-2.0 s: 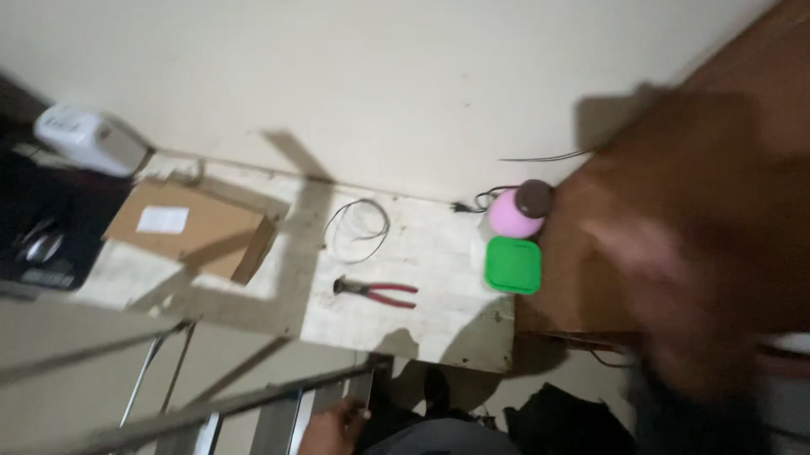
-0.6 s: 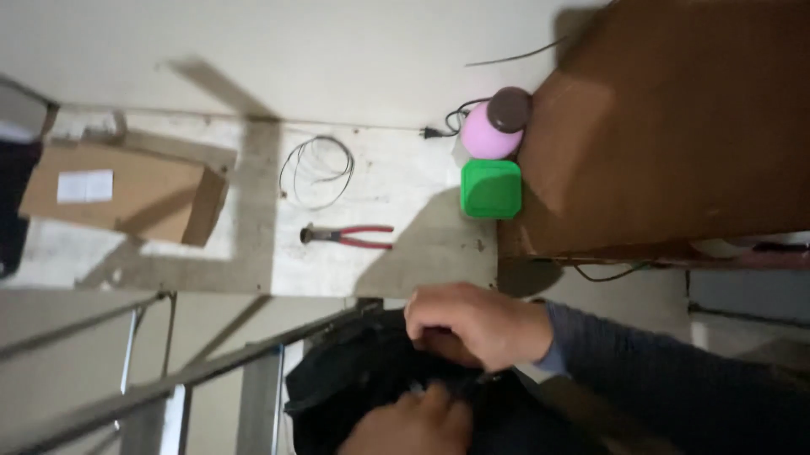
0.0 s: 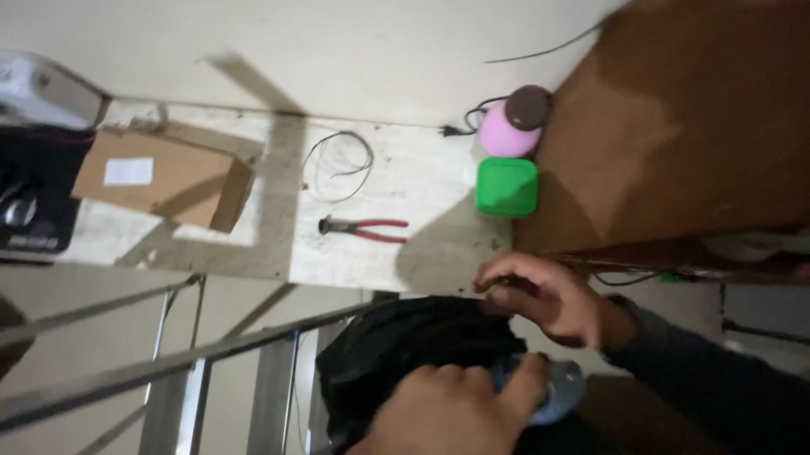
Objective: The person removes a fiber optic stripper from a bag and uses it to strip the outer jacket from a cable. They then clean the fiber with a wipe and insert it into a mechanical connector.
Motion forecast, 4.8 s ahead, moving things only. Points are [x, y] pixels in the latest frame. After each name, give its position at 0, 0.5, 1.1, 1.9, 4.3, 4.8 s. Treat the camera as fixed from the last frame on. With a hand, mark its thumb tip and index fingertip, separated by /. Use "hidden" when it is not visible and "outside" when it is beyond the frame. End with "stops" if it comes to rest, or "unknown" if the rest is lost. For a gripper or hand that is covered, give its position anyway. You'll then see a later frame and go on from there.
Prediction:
blue-gray optical meter with strap: [544, 388] [166, 250] [288, 243] [268, 218] stops
left hand: [488, 412]/[498, 365] [206, 401]/[155, 351] [286, 250]/[259, 241] [371, 244]/[354, 182] [417, 290]/[437, 267] [431, 307]/[445, 277]
right hand: [493, 305]/[484, 294] [502, 371]/[471, 351] [488, 350]/[471, 341] [522, 337]/[508, 328] unknown

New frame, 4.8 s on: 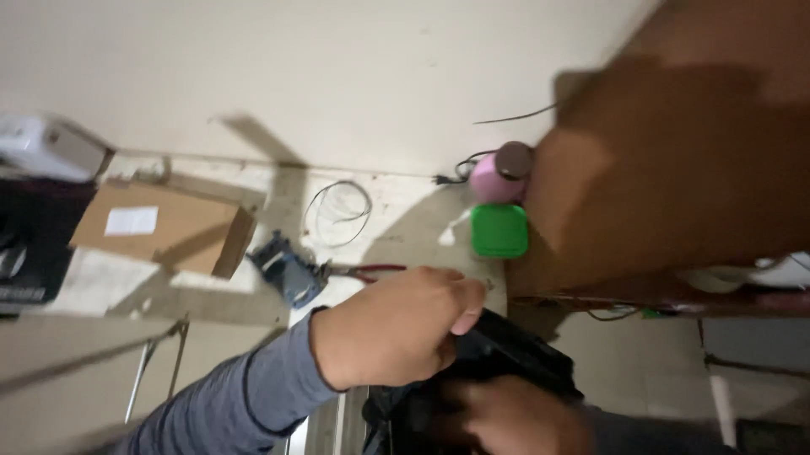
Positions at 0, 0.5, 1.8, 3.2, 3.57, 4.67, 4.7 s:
blue-handled fiber stripper: hidden [472, 426] [473, 386] [477, 413] [361, 369] [275, 427] [277, 429]
small clear plastic packet: hidden [507, 417] [515, 397] [489, 381] [479, 405] hidden hidden
left hand: [442, 354]/[454, 327] [436, 363]/[446, 340] [483, 406]/[471, 366] [416, 451]/[420, 428] [300, 421]/[296, 368] [216, 430]/[238, 422] [218, 426]/[242, 418]

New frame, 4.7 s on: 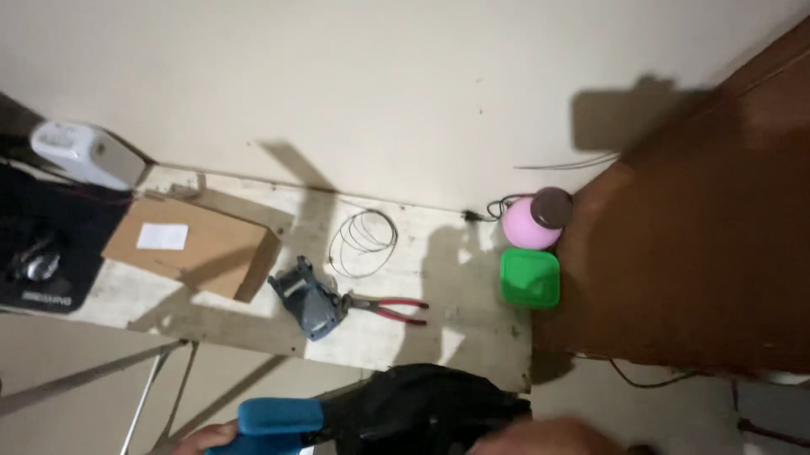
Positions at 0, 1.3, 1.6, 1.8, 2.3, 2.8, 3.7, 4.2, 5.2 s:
blue-handled fiber stripper: [285, 423] hidden hidden hidden outside outside hidden hidden hidden
long black fiber cable: [582, 164] [582, 164] [733, 42] [739, 21] hidden hidden hidden hidden hidden
left hand: [227, 417]/[250, 410] [607, 183]/[593, 190] [561, 127]/[578, 139] [523, 77]/[536, 76] [738, 108]/outside [791, 170]/[780, 165] outside outside outside

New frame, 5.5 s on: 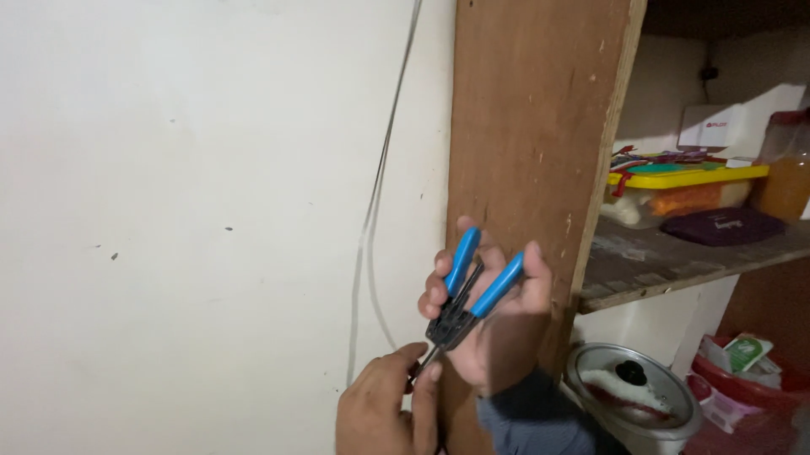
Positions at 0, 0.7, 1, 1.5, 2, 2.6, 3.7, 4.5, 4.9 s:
blue-handled fiber stripper: [468, 293] [454, 299] [441, 292] [403, 271] [460, 330] outside outside outside outside
long black fiber cable: [363, 240] [371, 247] [360, 239] [399, 312] [340, 266] [352, 395] [346, 407] stops
left hand: [429, 365]/[424, 358] [426, 363]/[421, 355] [419, 354]/[414, 347] [399, 313]/[400, 325] [341, 374]/[348, 378] [258, 422]/[276, 412] outside outside outside
right hand: [534, 243]/[461, 226] [517, 247]/[446, 232] [493, 235]/[433, 233] [423, 211]/[401, 235] [470, 271]/[440, 282] outside outside outside outside

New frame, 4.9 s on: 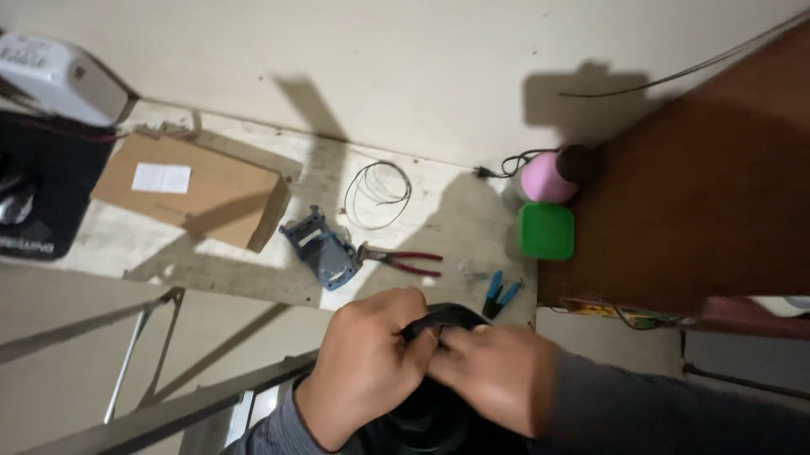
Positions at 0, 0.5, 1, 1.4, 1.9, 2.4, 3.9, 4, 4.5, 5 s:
small black zip case: hidden hidden [484, 242] [472, 245] [462, 240] stops
green fiber connector in clear wrapper: hidden hidden hidden hidden hidden [449, 341] [439, 296] [442, 292] [464, 302] [467, 285]
left hand: [428, 332]/[414, 328] [423, 327]/[408, 319] [395, 335]/[376, 332] [366, 336]/[360, 324] [399, 322]/[386, 319] [402, 337]/[390, 327] [428, 322]/[418, 325] [441, 310]/[431, 317] [468, 301]/[457, 304] [468, 291]/[456, 285]
right hand: [472, 392]/[443, 365] [485, 393]/[437, 379] [481, 251]/[502, 234] [478, 246]/[500, 243] [411, 372]/[397, 362] [494, 338]/[488, 337] [450, 298]/[444, 294] [444, 302]/[441, 300] [464, 295]/[460, 295] [468, 281]/[469, 273]

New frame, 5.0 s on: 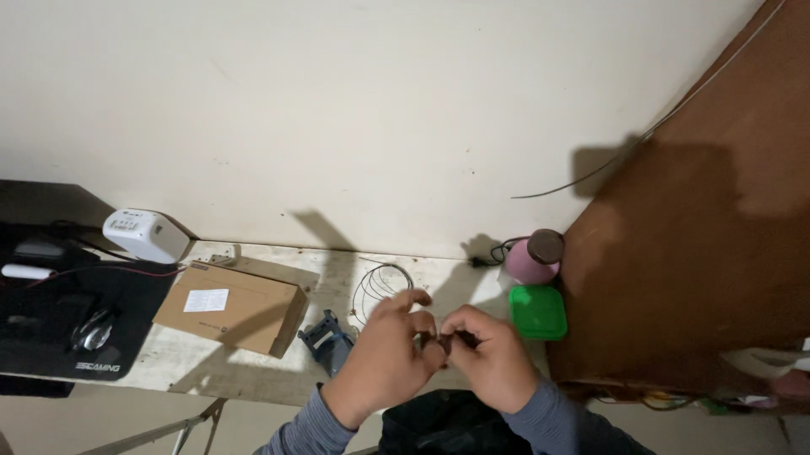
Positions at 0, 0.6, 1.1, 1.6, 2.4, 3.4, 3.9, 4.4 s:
green fiber connector in clear wrapper: [442, 341] [434, 339] [435, 317] [430, 320] [429, 323] [428, 331] [436, 353] [440, 366]
left hand: [436, 341]/[427, 339] [435, 341]/[428, 332] [435, 327]/[429, 317] [435, 321]/[435, 305] [433, 325]/[425, 306] [432, 334]/[426, 325] [429, 349]/[428, 349] [429, 360]/[435, 365]
right hand: [449, 342]/[447, 335] [445, 335]/[443, 336] [459, 305]/[453, 306] [449, 316]/[443, 318] [454, 322]/[443, 320] [451, 336]/[442, 333] [446, 361]/[443, 352] [454, 369]/[452, 362]

